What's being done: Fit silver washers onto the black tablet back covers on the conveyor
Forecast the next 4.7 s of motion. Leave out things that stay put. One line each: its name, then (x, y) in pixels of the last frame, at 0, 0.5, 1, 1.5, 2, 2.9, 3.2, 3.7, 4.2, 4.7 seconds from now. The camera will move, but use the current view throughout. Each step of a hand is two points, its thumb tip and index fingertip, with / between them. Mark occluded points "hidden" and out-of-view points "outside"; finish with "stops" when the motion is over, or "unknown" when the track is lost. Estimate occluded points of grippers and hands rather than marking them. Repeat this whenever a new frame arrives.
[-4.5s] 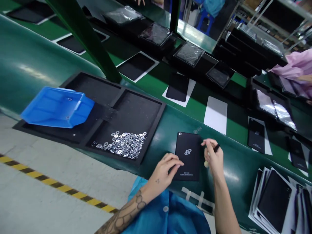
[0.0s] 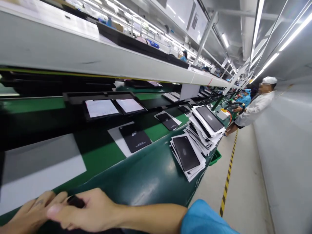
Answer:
pen-like pressing tool with cream tip: (76, 202) (55, 215) (28, 232) outside outside outside outside (145, 213) (131, 139) (3, 192)
black tablet back cover: hidden outside outside outside outside outside outside outside (99, 139) (102, 144)
silver washer: hidden hidden outside outside outside outside outside (60, 231) hidden hidden

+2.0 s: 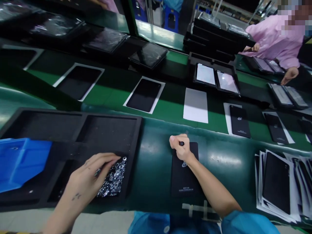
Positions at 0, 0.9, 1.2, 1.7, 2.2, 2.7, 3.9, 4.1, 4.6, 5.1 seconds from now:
pen-like pressing tool with cream tip: (180, 143) (181, 145) (188, 141) (218, 184) (236, 121) (172, 104) (202, 155) (206, 152) (205, 155) (182, 143)
black tablet back cover: (185, 169) (185, 169) (185, 169) (191, 165) (219, 106) (223, 113) stops
black tablet back cover: (144, 95) (144, 95) (144, 95) (144, 95) (144, 95) (158, 100) (184, 168) stops
left hand: (115, 163)/(118, 160) (176, 177)/(176, 179) (181, 188)/(181, 192) (188, 189)/(188, 195) (162, 178)/(165, 178) (168, 180)/(172, 182) (173, 145)/(172, 146) (172, 144)/(171, 145) (168, 143)/(173, 135) (158, 140)/(156, 132)
right hand: (171, 137)/(179, 147) (170, 139)/(179, 149) (188, 128)/(191, 145) (204, 172)/(200, 165) (229, 111)/(229, 110) (169, 106)/(173, 106) (195, 143)/(191, 145) (204, 138)/(200, 139) (203, 140)/(203, 147) (173, 136)/(181, 147)

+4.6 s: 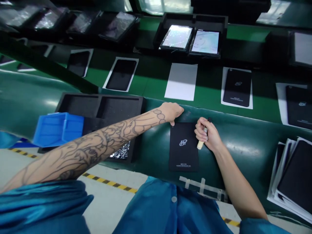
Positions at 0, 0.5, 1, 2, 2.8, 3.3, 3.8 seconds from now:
pen-like pressing tool with cream tip: (203, 136) (174, 120) (172, 121) hidden (239, 110) outside outside
black tablet back cover: (298, 179) (298, 179) (298, 179) (298, 179) (298, 179) (303, 178) outside
left hand: (170, 124)/(175, 117) (155, 118)/(154, 110) (130, 134)/(133, 136) (158, 146)/(163, 145) (163, 148)/(164, 146) unknown
right hand: (201, 120)/(202, 127) (163, 112)/(175, 125) (160, 114)/(172, 127) unknown

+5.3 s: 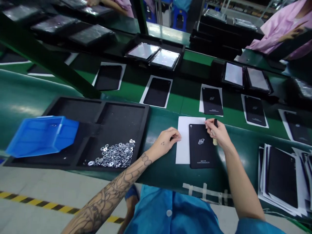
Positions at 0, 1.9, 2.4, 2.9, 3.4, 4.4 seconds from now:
pen-like pressing tool with cream tip: (215, 131) (203, 119) (202, 123) (194, 121) (194, 122) (201, 140)
black tablet back cover: (202, 146) (198, 147) (198, 147) (198, 147) (198, 147) (201, 153)
right hand: (207, 123)/(206, 124) (205, 106)/(210, 120) (206, 108)/(209, 122) (191, 111)/(197, 125) (189, 114)/(196, 127) (189, 141)/(190, 137)

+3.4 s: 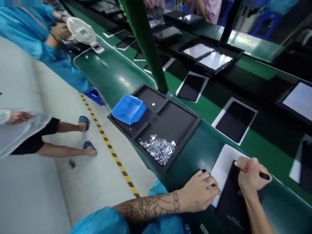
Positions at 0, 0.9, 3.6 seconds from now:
pen-like pressing tool with cream tip: (253, 170) (257, 203) outside
black tablet back cover: (238, 197) (243, 210) hidden
black tablet back cover: (235, 122) (235, 122) outside
left hand: (216, 196)/(219, 194) (227, 208)/(235, 201) (149, 112)/(149, 110)
right hand: (252, 158)/(252, 176) (237, 189)/(237, 182) outside

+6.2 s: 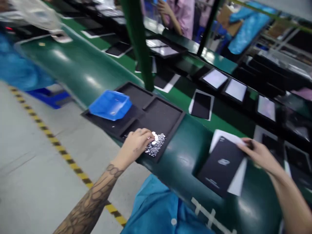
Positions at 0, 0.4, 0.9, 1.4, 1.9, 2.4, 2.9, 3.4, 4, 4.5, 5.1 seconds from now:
pen-like pressing tool with cream tip: (253, 151) (233, 150) (239, 158) (239, 157) (239, 156) (239, 156) (244, 159) (221, 148) (215, 147) (216, 148) (245, 129)
black tablet back cover: (222, 166) (206, 174) (205, 174) stops
white paper sheet: (230, 162) (212, 171) (209, 171) stops
left hand: (153, 138)/(154, 140) (178, 141)/(177, 141) (203, 147)/(202, 149) (203, 148)/(202, 146) (205, 148)/(203, 149) (203, 149)/(202, 143) (202, 150)/(210, 143) (163, 138)/(163, 131) (159, 136)/(161, 137) (172, 144)/(174, 145) (201, 214)/(201, 218)
right hand: (238, 143)/(239, 145) (227, 148)/(226, 143) (247, 145)/(242, 144) (246, 145)/(242, 144) (244, 145)/(240, 144) (244, 145)/(239, 144) (258, 146)/(251, 158) (222, 138)/(220, 153) (209, 138)/(212, 153) (213, 137)/(212, 152) (233, 126)/(241, 126)

